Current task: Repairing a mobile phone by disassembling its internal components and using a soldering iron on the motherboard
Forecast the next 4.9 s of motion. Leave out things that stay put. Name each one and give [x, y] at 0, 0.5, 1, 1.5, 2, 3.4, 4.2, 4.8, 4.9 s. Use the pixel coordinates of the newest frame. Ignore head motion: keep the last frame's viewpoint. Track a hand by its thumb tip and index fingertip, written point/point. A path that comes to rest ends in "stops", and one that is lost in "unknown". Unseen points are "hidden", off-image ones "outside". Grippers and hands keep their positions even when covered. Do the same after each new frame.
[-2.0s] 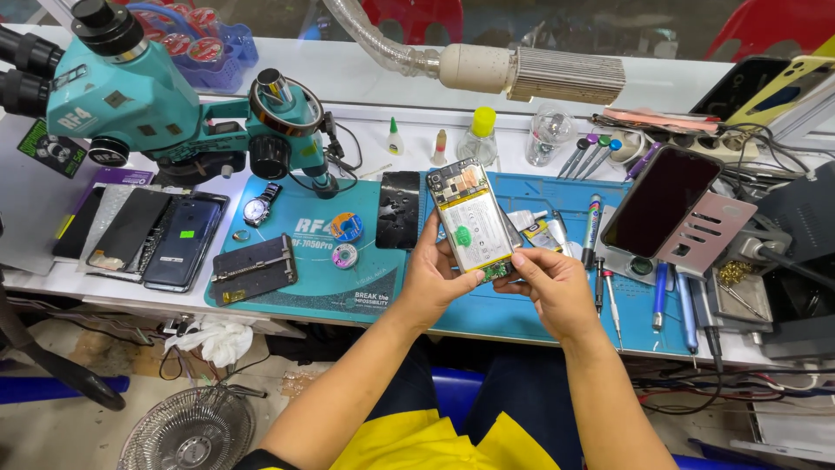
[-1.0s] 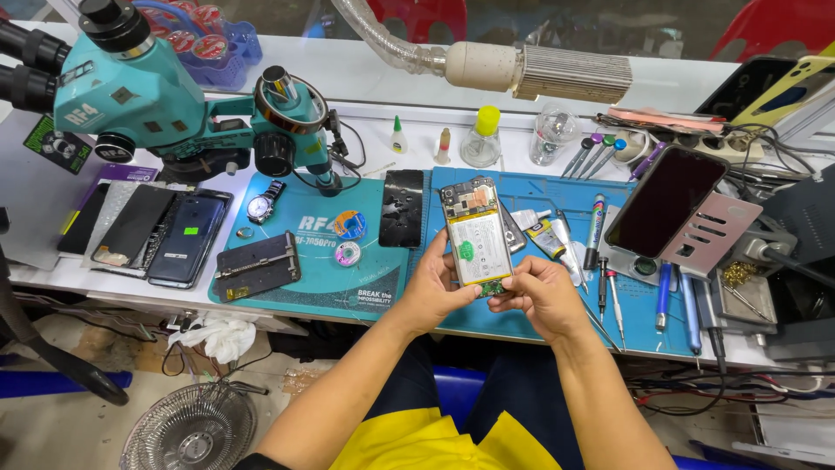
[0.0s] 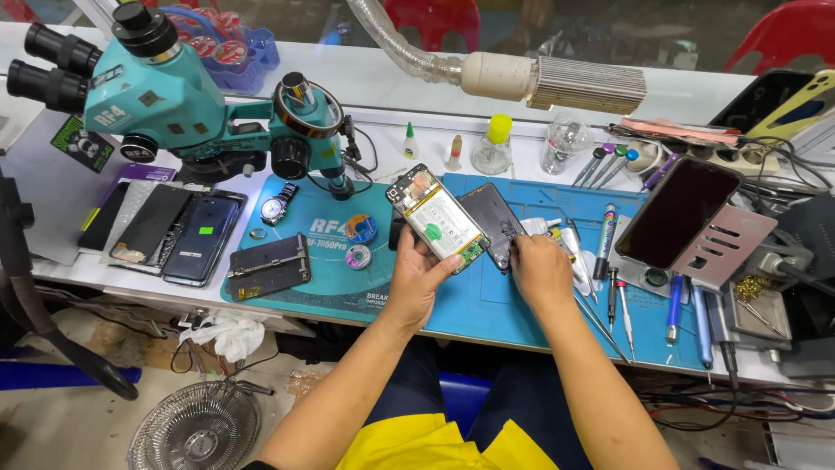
opened phone with exposed battery: [437, 218] [449, 221] [460, 217] [468, 219] [463, 216] [449, 226] [483, 235] [454, 212] [432, 208]
small black speaker cover: [514, 245] [539, 237] [522, 254] [500, 260] [501, 256] [473, 266] [511, 277] [485, 255] [463, 251]
silver screwdriver with red cap: [626, 315] [626, 315] [626, 315] [626, 315] [626, 315] [623, 294] [565, 289] [545, 258] [563, 241]
left hand: [461, 257]/[423, 212] [474, 264]/[436, 213] [479, 275]/[442, 211] [483, 279]/[451, 210] [489, 265]/[452, 215] [478, 269]/[443, 218] [516, 283]/[480, 236] [492, 251]/[450, 216] [460, 232]/[434, 208]
right hand: [515, 251]/[518, 244] [528, 255]/[552, 212] [541, 247]/[548, 232] [510, 251]/[520, 241] [513, 250]/[517, 239] [625, 308]/[628, 299] [538, 276]/[517, 281] [521, 253]/[530, 241] [554, 242]/[544, 243]

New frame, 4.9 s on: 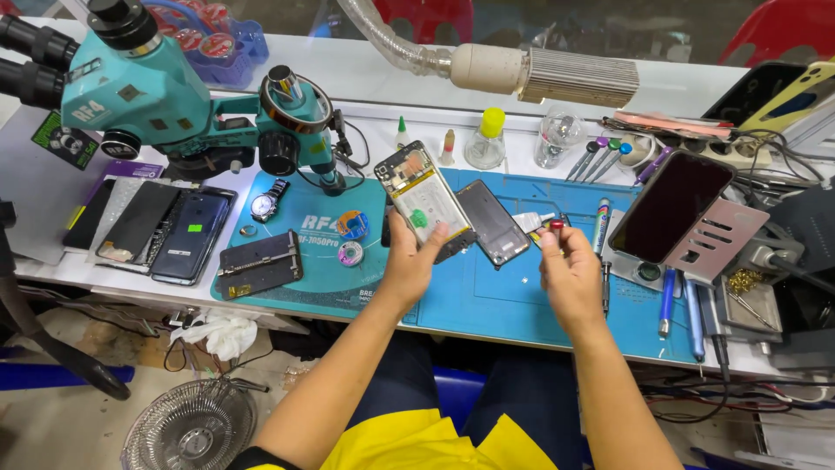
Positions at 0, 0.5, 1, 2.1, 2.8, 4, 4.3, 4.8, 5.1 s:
opened phone with exposed battery: [424, 202] [396, 220] [424, 225] [472, 251] [466, 253] [476, 251] [475, 250] [469, 234] [466, 233]
small black speaker cover: [455, 245] [428, 253] [448, 257] [486, 289] [480, 289] [481, 298] [482, 295] [487, 277] [486, 276]
silver screwdriver with red cap: [556, 234] [542, 244] [520, 246] [521, 270] [511, 273] [523, 272] [533, 271] stops
left hand: [452, 226]/[426, 202] [410, 237]/[372, 209] [434, 240]/[422, 208] [462, 254]/[478, 259] [466, 255]/[472, 260] [474, 260]/[477, 269] [482, 264]/[483, 267] [462, 250]/[478, 226] [448, 240]/[470, 250]
right hand: [547, 236]/[537, 237] [532, 240]/[557, 224] [524, 238]/[528, 235] [530, 264]/[537, 259] [525, 263]/[531, 258] [535, 263]/[548, 249] [541, 260]/[558, 243] [539, 267]/[565, 250] [534, 266]/[556, 249]

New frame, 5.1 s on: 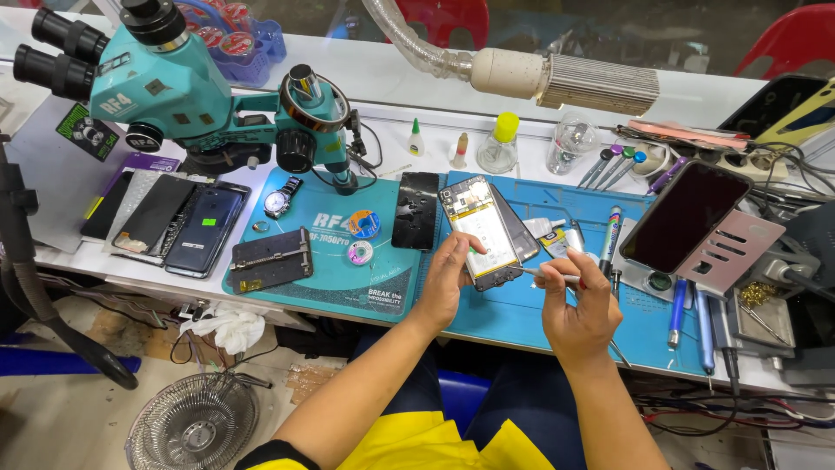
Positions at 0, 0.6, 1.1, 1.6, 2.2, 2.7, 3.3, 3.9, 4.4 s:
opened phone with exposed battery: [480, 234] [477, 236] [472, 232] [469, 230] [464, 228] [433, 229] [433, 226] [481, 235] [479, 234]
small black speaker cover: [498, 277] [502, 278] [505, 269] [504, 267] [496, 268] [462, 261] [462, 258] [502, 271] [498, 271]
silver screwdriver with red cap: [555, 275] [528, 268] [532, 244] [527, 249] [518, 253] [575, 243] [534, 243] [552, 244] [544, 242]
left hand: [461, 240]/[483, 251] [496, 271]/[485, 249] [495, 270]/[479, 246] [492, 267]/[475, 245] [490, 266]/[473, 247] [450, 249]/[450, 246] [434, 232]/[446, 237] [492, 240]/[497, 235] [494, 245]/[490, 245]
right hand: [547, 269]/[570, 253] [537, 268]/[534, 229] [526, 251]/[532, 223] [538, 249]/[535, 221] [518, 255]/[514, 232] [586, 240]/[596, 223] [548, 240]/[550, 225] [575, 242]/[581, 226] [567, 235]/[577, 214]

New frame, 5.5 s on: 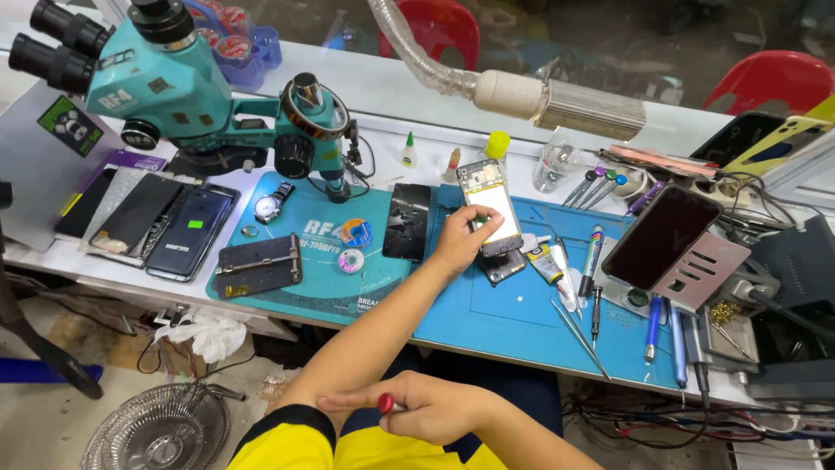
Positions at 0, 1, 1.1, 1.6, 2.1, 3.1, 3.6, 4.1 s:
opened phone with exposed battery: [489, 208] [478, 207] [480, 206] [477, 208] [471, 210] [451, 218] stops
small black speaker cover: [502, 245] [491, 244] [493, 244] [492, 244] [485, 247] [466, 254] stops
silver screwdriver with red cap: [390, 405] [402, 394] [375, 420] [380, 417] [498, 296] [554, 252] stops
left hand: [501, 220]/[498, 220] [487, 218]/[485, 218] [490, 219]/[487, 219] [489, 219]/[485, 219] [484, 219]/[480, 218] [463, 233]/[459, 234] stops
right hand: [398, 421]/[324, 403] [385, 412]/[338, 383] [379, 424]/[314, 406] [384, 425]/[316, 410] [481, 308]/[440, 285] [534, 247]/[518, 229] stops

